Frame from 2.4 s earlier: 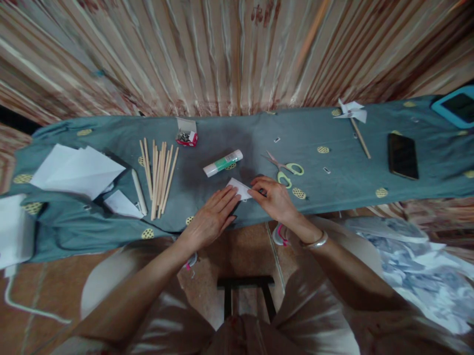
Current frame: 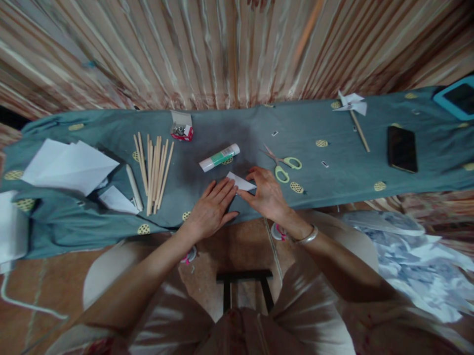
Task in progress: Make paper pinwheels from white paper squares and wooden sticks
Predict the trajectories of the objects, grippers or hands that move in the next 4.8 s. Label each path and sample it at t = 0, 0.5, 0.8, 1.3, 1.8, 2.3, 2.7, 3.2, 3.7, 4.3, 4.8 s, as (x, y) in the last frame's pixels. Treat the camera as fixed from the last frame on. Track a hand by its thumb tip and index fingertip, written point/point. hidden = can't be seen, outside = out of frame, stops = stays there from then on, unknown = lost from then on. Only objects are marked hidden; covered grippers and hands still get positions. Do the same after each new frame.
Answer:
creased white paper square: (239, 183) (239, 183) (235, 186) (235, 186) (235, 186) (230, 188) (223, 178) (224, 177) (215, 172) (208, 161) (196, 154)
green-handled scissors: (278, 162) (278, 162) (278, 162) (278, 162) (278, 162) (278, 162) (278, 162) (278, 162) (277, 163) (278, 162) (247, 168)
left hand: (237, 213)/(238, 189) (236, 213)/(238, 189) (231, 216)/(233, 191) (216, 220)/(217, 196) (210, 222)/(209, 198) (213, 211)/(212, 191) (207, 187)/(209, 176) (218, 183)/(216, 197) (206, 177)/(205, 187) (197, 168)/(196, 181) (187, 161)/(186, 175)
right hand: (237, 189)/(243, 181) (243, 189)/(244, 180) (250, 188)/(249, 182) (259, 187)/(254, 182) (264, 184)/(254, 182) (242, 189)/(240, 182) (240, 183)/(237, 182) (244, 180)/(238, 179) (280, 163)/(279, 157) (284, 171)/(285, 164) (250, 178)/(247, 170)

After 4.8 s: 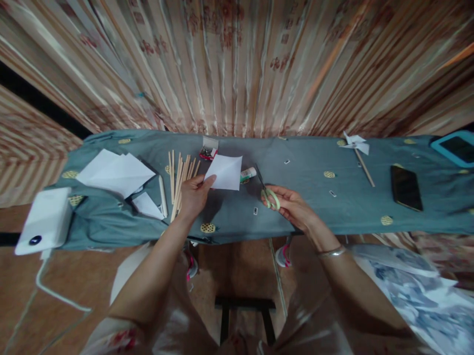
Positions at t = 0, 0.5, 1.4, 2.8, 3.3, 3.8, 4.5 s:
creased white paper square: (224, 173) (230, 171) (236, 172) (235, 170) (238, 174) (241, 175) (241, 175)
green-handled scissors: (264, 189) (255, 203) stops
left hand: (214, 177)/(212, 189) (220, 176)/(218, 187) (225, 177)/(224, 187) (225, 176)/(226, 182) (228, 179)/(229, 184) (233, 179)/(230, 184) (232, 180)/(231, 185)
right hand: (268, 198)/(264, 191) (256, 212)/(248, 208) stops

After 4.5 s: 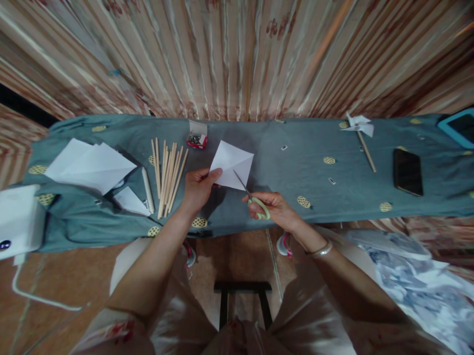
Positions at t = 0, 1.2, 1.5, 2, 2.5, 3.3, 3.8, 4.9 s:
creased white paper square: (232, 166) (232, 169) (238, 176) (248, 191) (249, 190) (242, 174) (230, 175) (220, 165)
green-handled scissors: (250, 195) (284, 178) (285, 176) (286, 181) (286, 181) (286, 181) (286, 181) (282, 177)
left hand: (222, 171)/(222, 177) (224, 172)/(220, 179) (230, 179)/(225, 186) (237, 192)/(234, 196) (236, 190)/(232, 195) (254, 200)/(247, 189) (234, 184)/(230, 181) (224, 173)/(217, 171)
right hand: (248, 208)/(243, 204) (286, 187)/(290, 177) (289, 186)/(294, 173) (269, 184)/(265, 185) (259, 192)/(264, 197) (252, 180)/(248, 184) (236, 184)/(239, 195) (290, 187)/(287, 179)

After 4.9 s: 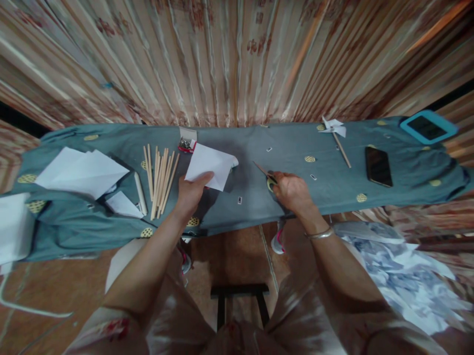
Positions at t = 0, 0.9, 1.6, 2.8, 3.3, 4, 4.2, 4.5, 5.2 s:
green-handled scissors: (268, 177) (234, 198) (233, 197) stops
left hand: (214, 173)/(207, 173) (207, 168)/(203, 166) (211, 169)/(207, 168) (216, 173)/(211, 174) (217, 175)/(212, 175) (219, 177)/(216, 176) (221, 178)/(217, 177) stops
right hand: (277, 185)/(273, 178) (234, 209)/(227, 206) (233, 205)/(226, 204) stops

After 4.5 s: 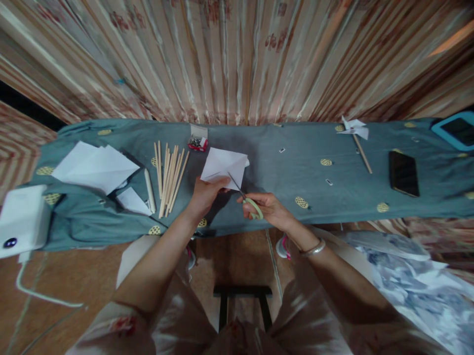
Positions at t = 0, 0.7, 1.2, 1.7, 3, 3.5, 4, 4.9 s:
creased white paper square: (224, 169) (226, 169) (226, 170) (225, 169) (217, 162) (236, 175) (242, 183) (226, 172)
green-handled scissors: (244, 196) (243, 197) (243, 196) (242, 195) (266, 182) (273, 167) (270, 167) (258, 164)
left hand: (233, 179)/(227, 178) (233, 180)/(228, 178) (233, 179)/(228, 178) (233, 179)/(228, 178) (224, 173)/(219, 167) (232, 180)/(232, 179) (236, 185)/(235, 186) (229, 170)/(226, 168)
right hand: (243, 207)/(238, 205) (242, 206)/(238, 205) (241, 205)/(238, 205) (241, 205)/(238, 205) (267, 188)/(260, 191) (269, 168)/(264, 172) (256, 174)/(260, 172) (242, 169)/(249, 166)

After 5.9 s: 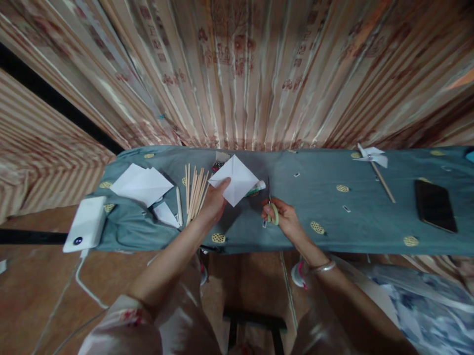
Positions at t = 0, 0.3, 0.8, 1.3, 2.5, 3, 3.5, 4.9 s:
green-handled scissors: (270, 203) (269, 209) (262, 216) (252, 215) stops
left hand: (232, 179)/(229, 176) (230, 181)/(229, 178) (230, 176)/(229, 176) (232, 173)/(235, 173) (234, 178)/(237, 177) (233, 178)/(237, 177) (234, 180)/(239, 178) (237, 182)/(241, 181)
right hand: (264, 207)/(263, 207) (264, 216)/(263, 213) (259, 223)/(253, 221) (247, 222)/(243, 221) stops

